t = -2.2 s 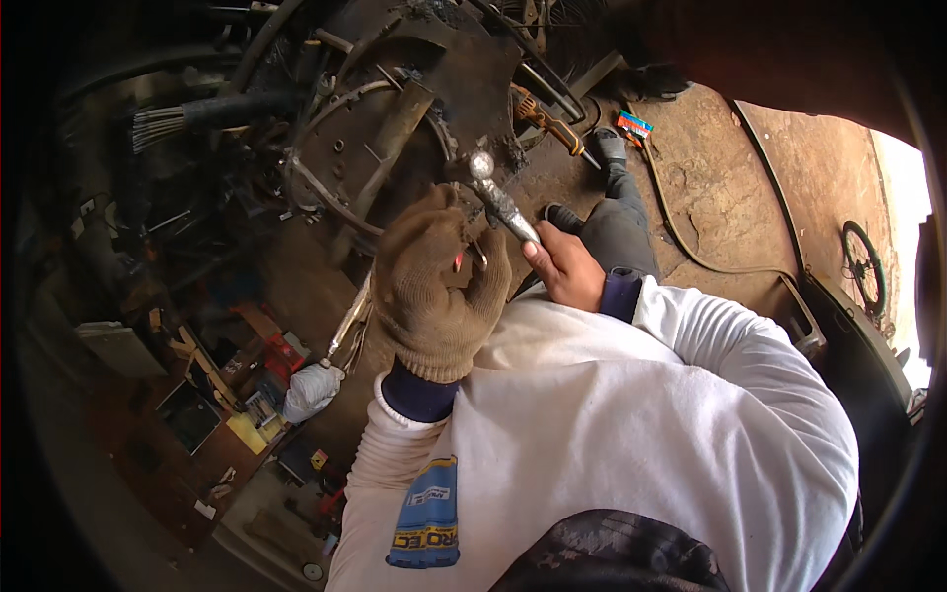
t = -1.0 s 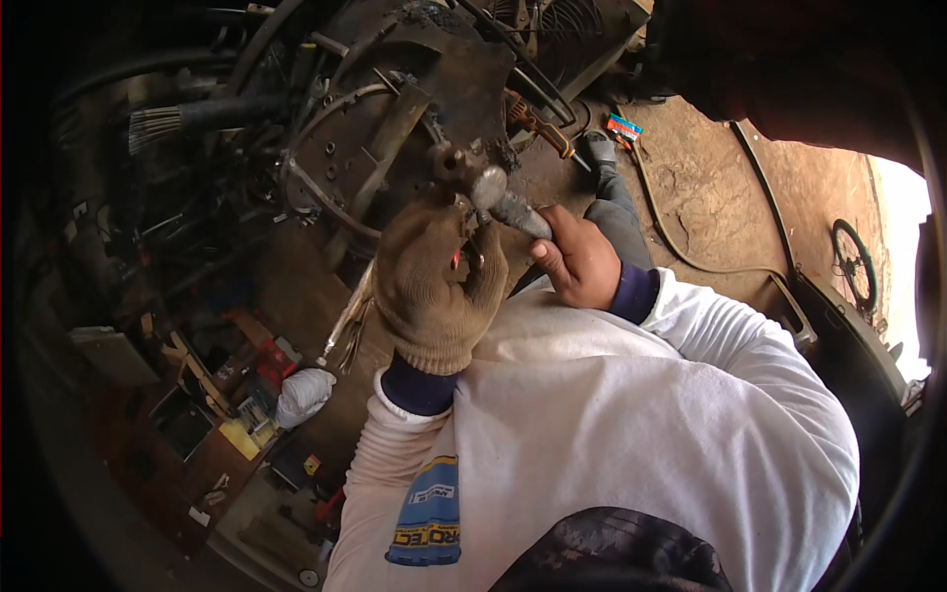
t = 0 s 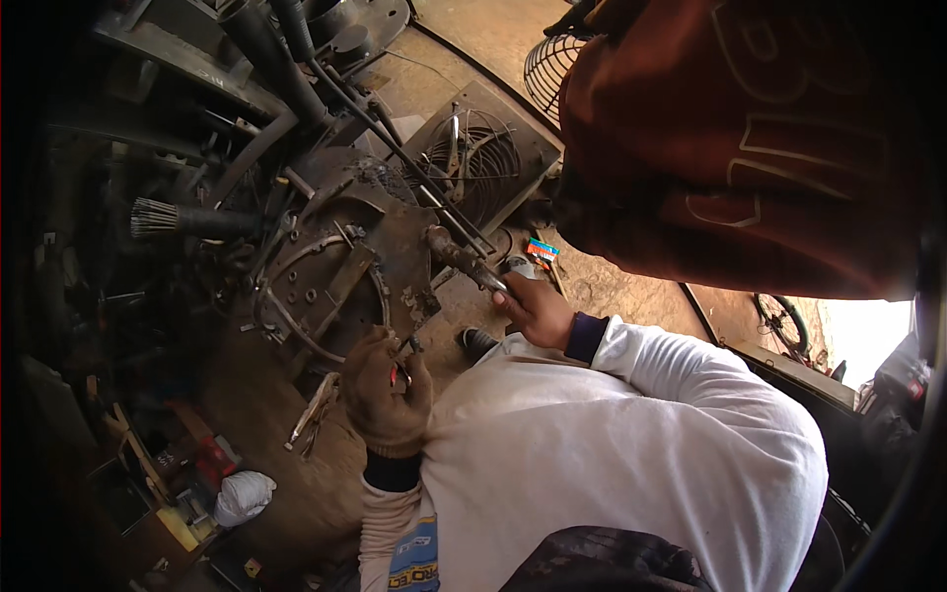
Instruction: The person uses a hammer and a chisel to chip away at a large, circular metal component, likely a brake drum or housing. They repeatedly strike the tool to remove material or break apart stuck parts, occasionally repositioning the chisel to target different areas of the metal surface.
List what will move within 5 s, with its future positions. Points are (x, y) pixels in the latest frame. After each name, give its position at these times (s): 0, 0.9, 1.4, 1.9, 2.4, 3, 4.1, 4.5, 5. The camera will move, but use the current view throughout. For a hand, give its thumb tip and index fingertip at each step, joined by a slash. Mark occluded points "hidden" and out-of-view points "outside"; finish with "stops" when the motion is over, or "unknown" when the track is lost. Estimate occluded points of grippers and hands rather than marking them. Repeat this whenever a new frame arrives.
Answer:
ball-peen hammer with metal handle: (466, 263) (456, 270) (454, 269) (446, 271) (441, 268) stops
right hand: (495, 297)/(503, 296) (486, 295)/(494, 289) (482, 298)/(494, 292) (478, 296)/(491, 292) (474, 295)/(484, 287) stops

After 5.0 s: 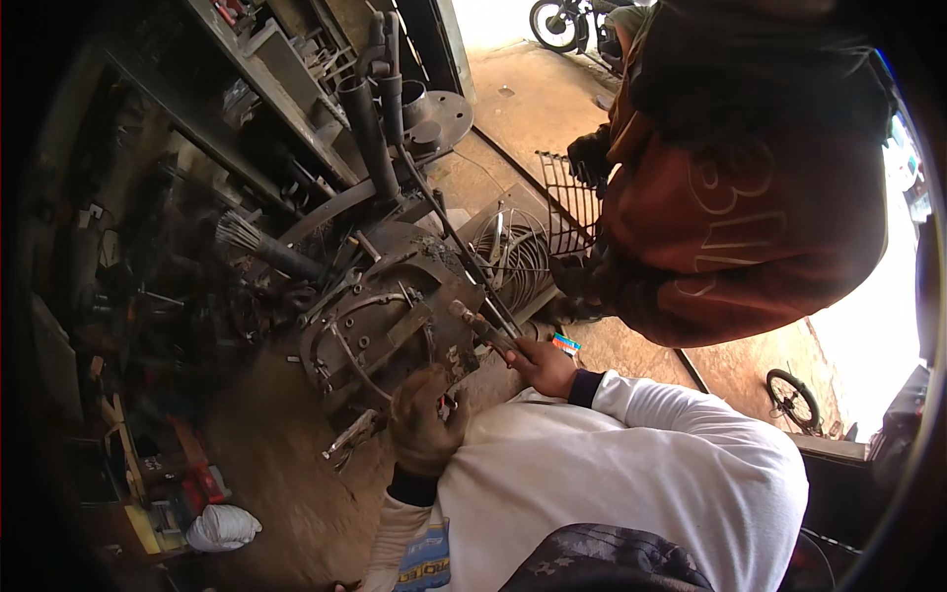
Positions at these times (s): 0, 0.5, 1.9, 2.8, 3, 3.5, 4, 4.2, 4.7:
ball-peen hammer with metal handle: (485, 329) (485, 329) hidden (398, 270) stops
left hand: (459, 394)/(441, 376) (462, 395)/(446, 377) (411, 442)/(386, 426) (407, 429)/(390, 414) (409, 436)/(395, 423) (416, 435)/(404, 416) (428, 423)/(414, 408) (434, 416)/(417, 402) (430, 414)/(419, 401)
right hand: (507, 356)/(515, 358) (513, 354)/(517, 354) (403, 275)/(398, 267) (557, 369)/(564, 367) (574, 384)/(584, 384) (564, 375)/(571, 375) (573, 382)/(580, 381) stops

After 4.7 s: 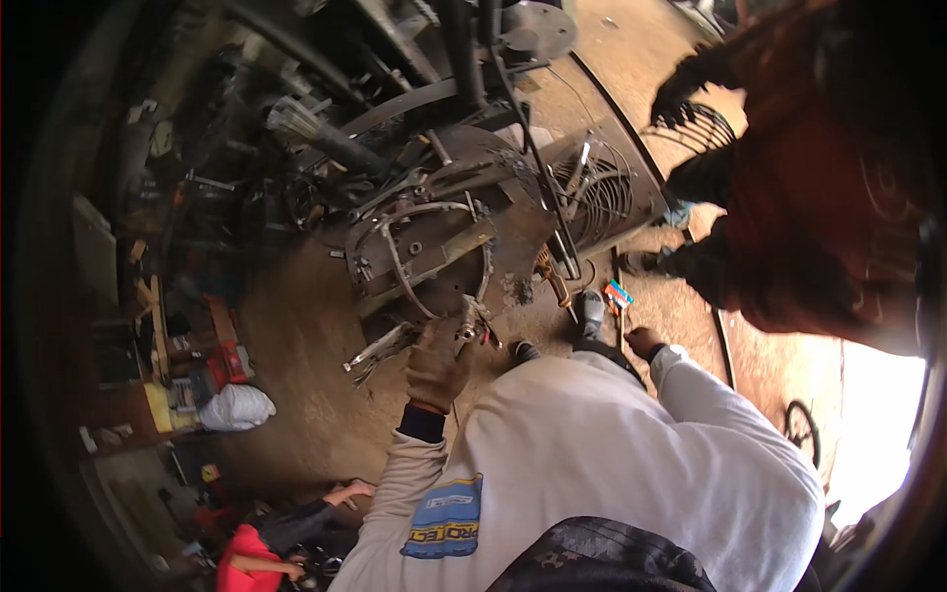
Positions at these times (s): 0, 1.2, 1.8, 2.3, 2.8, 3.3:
left hand: (470, 337)/(462, 321) (375, 442)/(375, 435) (296, 356)/(300, 356) (277, 285)/(281, 285) (278, 237)/(283, 232) (333, 172)/(341, 168)
right hand: (622, 337)/(628, 343) (520, 392)/(525, 389) (439, 361)/(452, 365) (392, 326)/(396, 334) (336, 338)/(345, 346) (326, 353)/(330, 359)

